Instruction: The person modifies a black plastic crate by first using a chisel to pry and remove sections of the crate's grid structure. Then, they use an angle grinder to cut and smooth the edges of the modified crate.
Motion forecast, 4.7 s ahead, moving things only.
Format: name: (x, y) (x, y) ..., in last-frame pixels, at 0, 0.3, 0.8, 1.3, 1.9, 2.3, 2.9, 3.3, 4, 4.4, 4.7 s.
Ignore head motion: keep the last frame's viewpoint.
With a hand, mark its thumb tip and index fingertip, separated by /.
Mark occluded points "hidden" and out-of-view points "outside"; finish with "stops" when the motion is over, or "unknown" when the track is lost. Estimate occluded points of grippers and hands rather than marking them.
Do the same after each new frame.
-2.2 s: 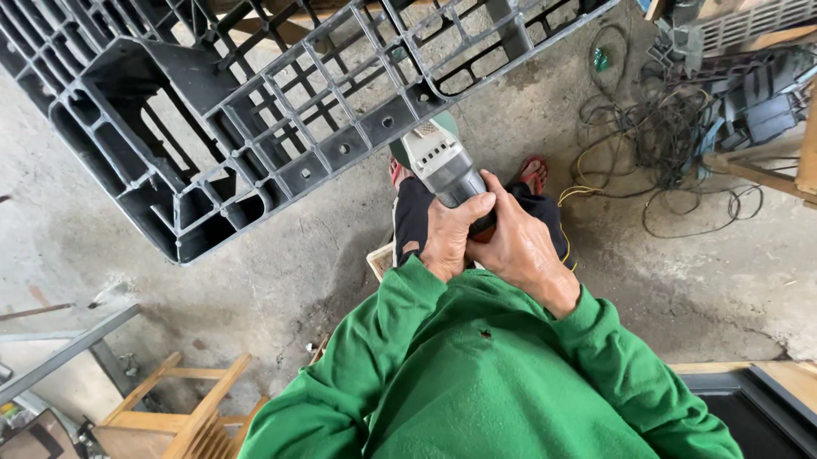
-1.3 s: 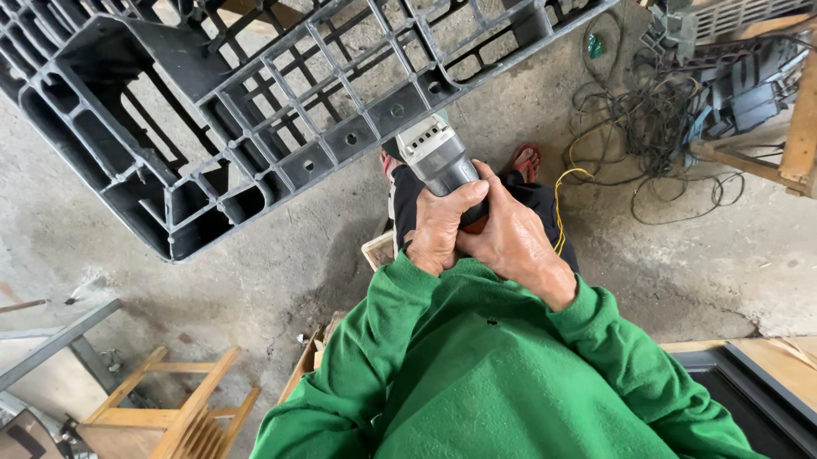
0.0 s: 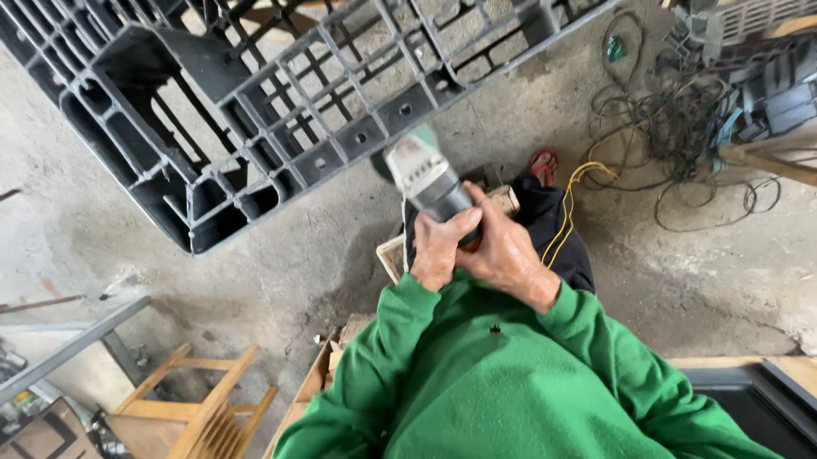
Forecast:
orange and gray angle grinder: (437, 191) (455, 168) (424, 171) (443, 188) (416, 211) (420, 197) (397, 201) (437, 191) (464, 192) (451, 183) (449, 191)
left hand: (475, 211)/(471, 198) (491, 187)/(486, 173) (457, 179)/(452, 165) (479, 212)/(476, 196) (457, 227)/(451, 205) (455, 214)/(452, 198) (432, 212)/(428, 195) (475, 213)/(472, 193) (498, 219)/(476, 192) (479, 207)/(455, 175) (485, 213)/(460, 184)
right hand: (448, 248)/(470, 181) (466, 227)/(491, 159) (447, 224)/(456, 155) (453, 248)/(473, 180) (436, 259)/(445, 195) (434, 251)/(448, 183) (420, 257)/(433, 182) (454, 249)/(467, 179) (459, 241)/(472, 195) (440, 226)/(456, 178) (447, 235)/(458, 185)

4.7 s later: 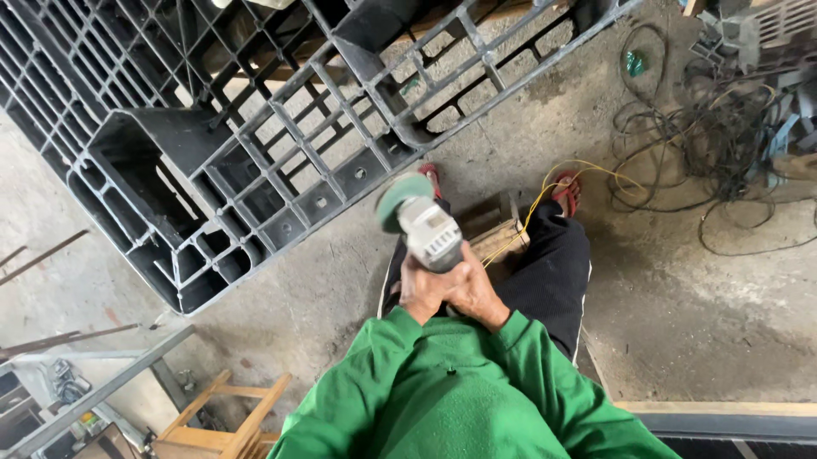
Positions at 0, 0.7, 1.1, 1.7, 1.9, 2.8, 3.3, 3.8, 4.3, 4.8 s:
orange and gray angle grinder: (433, 240) (422, 252) (419, 247) (401, 254) (424, 260) hidden hidden outside outside outside
black plastic grid crate: (262, 108) (262, 108) (262, 108) (262, 108) (262, 108) (262, 108) (262, 108) (262, 108) (262, 108) outside
left hand: (470, 263)/(445, 231) (464, 273)/(444, 244) (461, 263)/(443, 241) (443, 276)/(440, 254) (472, 286)/(471, 265) unknown
right hand: (431, 286)/(443, 233) (429, 297)/(434, 246) (426, 289)/(431, 238) (414, 303)/(423, 242) (454, 323)/(458, 259) unknown

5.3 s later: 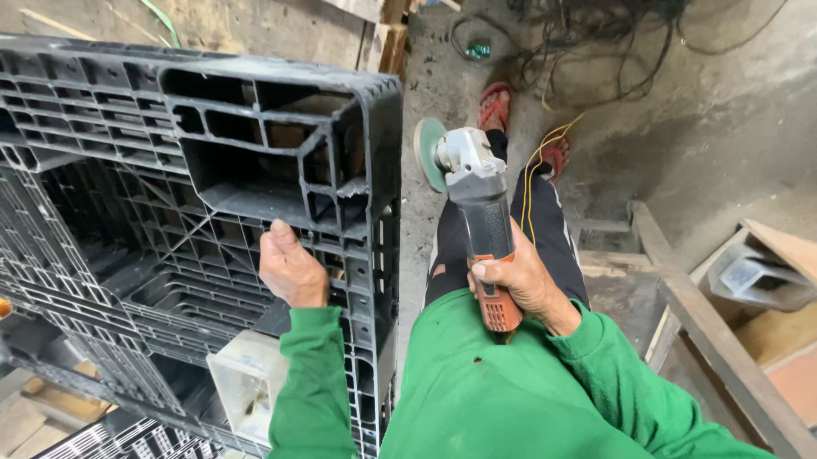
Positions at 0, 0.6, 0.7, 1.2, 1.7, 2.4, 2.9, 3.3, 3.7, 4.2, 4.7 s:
orange and gray angle grinder: (483, 223) (445, 240) (449, 240) (442, 236) (434, 259) (439, 240) (449, 229) (449, 228) (457, 218) (452, 250) (462, 224)
black plastic grid crate: (160, 261) (160, 252) (162, 252) (158, 251) (155, 251) (159, 248) (159, 248) (154, 248) (164, 245) (163, 243) (154, 252)
right hand: (477, 268)/(475, 224) (438, 282)/(437, 233) (440, 279)/(440, 232) (435, 279)/(436, 235) (427, 303)/(430, 256) (436, 287)/(435, 233) (445, 278)/(440, 234) (445, 274)/(444, 230) (447, 256)/(449, 221) (460, 276)/(444, 259) (483, 252)/(438, 228)

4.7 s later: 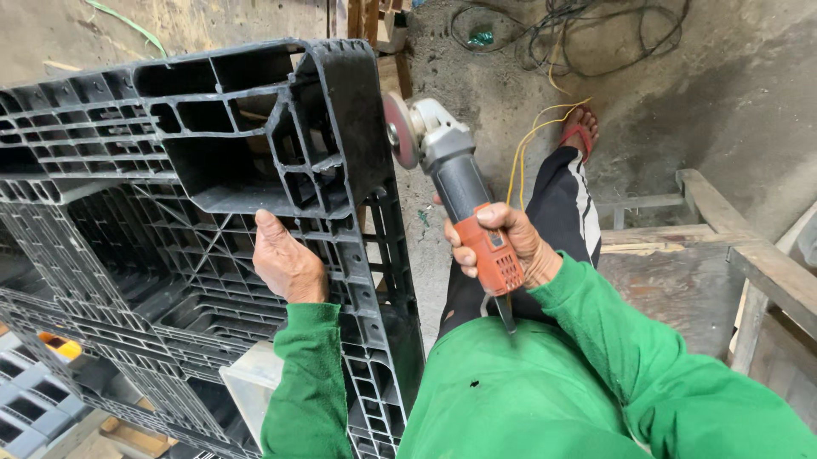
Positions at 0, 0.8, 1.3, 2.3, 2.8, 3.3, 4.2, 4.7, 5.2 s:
orange and gray angle grinder: (460, 191) (450, 207) (452, 219) (451, 204) (439, 211) (452, 262) (729, 134) outside hidden
black plastic grid crate: (166, 268) (166, 263) (163, 264) (155, 260) (154, 292) (162, 307) (242, 345) stops
left hand: (259, 212)/(293, 240) (261, 208)/(292, 235) (260, 208)/(290, 220) (256, 206)/(285, 222) (258, 214)/(288, 225) (256, 218)/(293, 238) (375, 165)/(276, 150) (637, 194)/(608, 88) outside
right hand: (485, 217)/(436, 201) (461, 259)/(442, 213) (464, 259)/(445, 200) (458, 254)/(444, 198) (440, 263)/(436, 217) (450, 316)/(447, 251) (700, 217)/(701, 156) (758, 69)/(724, 61) outside

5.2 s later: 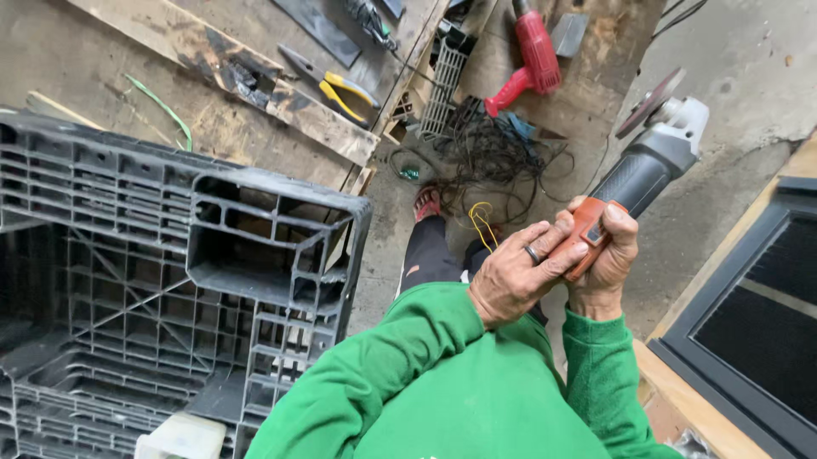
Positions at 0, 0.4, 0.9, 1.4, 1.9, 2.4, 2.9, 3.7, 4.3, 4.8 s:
orange and gray angle grinder: (628, 185) (666, 133) (707, 85) (707, 67) (683, 78) (605, 137) (506, 170) (495, 187) (525, 180) (619, 134)
left hand: (555, 273)/(581, 245) (616, 233)/(634, 193) (701, 195)/(690, 148) (689, 182)/(691, 130) (678, 187)/(670, 141) (599, 194)/(578, 167) (559, 187)/(558, 175) (540, 224)/(521, 190) (552, 205)/(540, 201) (641, 139)/(613, 139)
right hand: (614, 215)/(579, 207) (657, 158)/(620, 160) (705, 108)/(665, 115) (709, 85)/(673, 97) (687, 98)/(661, 106) (616, 154)/(591, 161) (536, 228)/(532, 190) (517, 248)/(512, 202) (527, 235)/(532, 192) (606, 164)/(611, 149)

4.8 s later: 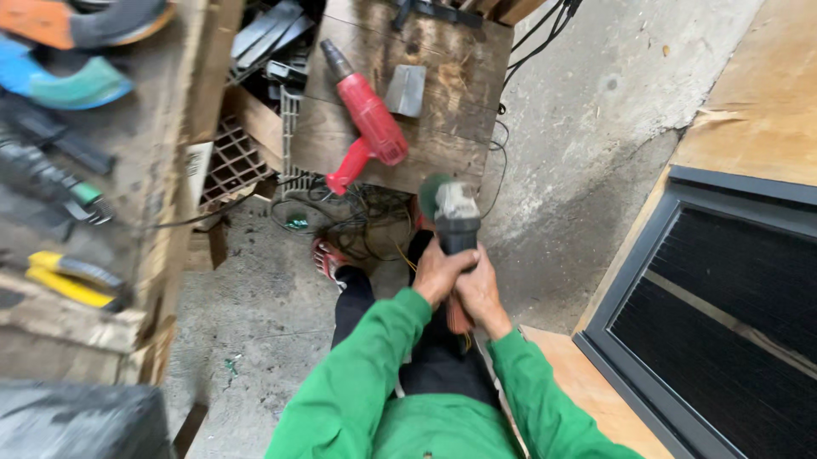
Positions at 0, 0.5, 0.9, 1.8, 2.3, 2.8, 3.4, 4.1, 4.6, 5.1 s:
orange and gray angle grinder: (456, 242) (468, 108) (467, 104) (460, 117) (456, 125) (456, 125) (456, 125) (456, 125) hidden hidden
black plastic grid crate: (77, 425) (77, 425) (77, 425) (77, 425) (77, 425) (77, 425) (77, 425) (77, 425) (77, 425) (131, 375)
left hand: (477, 250)/(457, 237) (488, 117)/(466, 110) (483, 113)/(456, 106) outside outside outside outside outside outside outside
right hand: (453, 268)/(459, 244) (457, 130)/(474, 111) (451, 128)/(467, 114) (379, 261)/(377, 247) outside outside outside outside outside outside

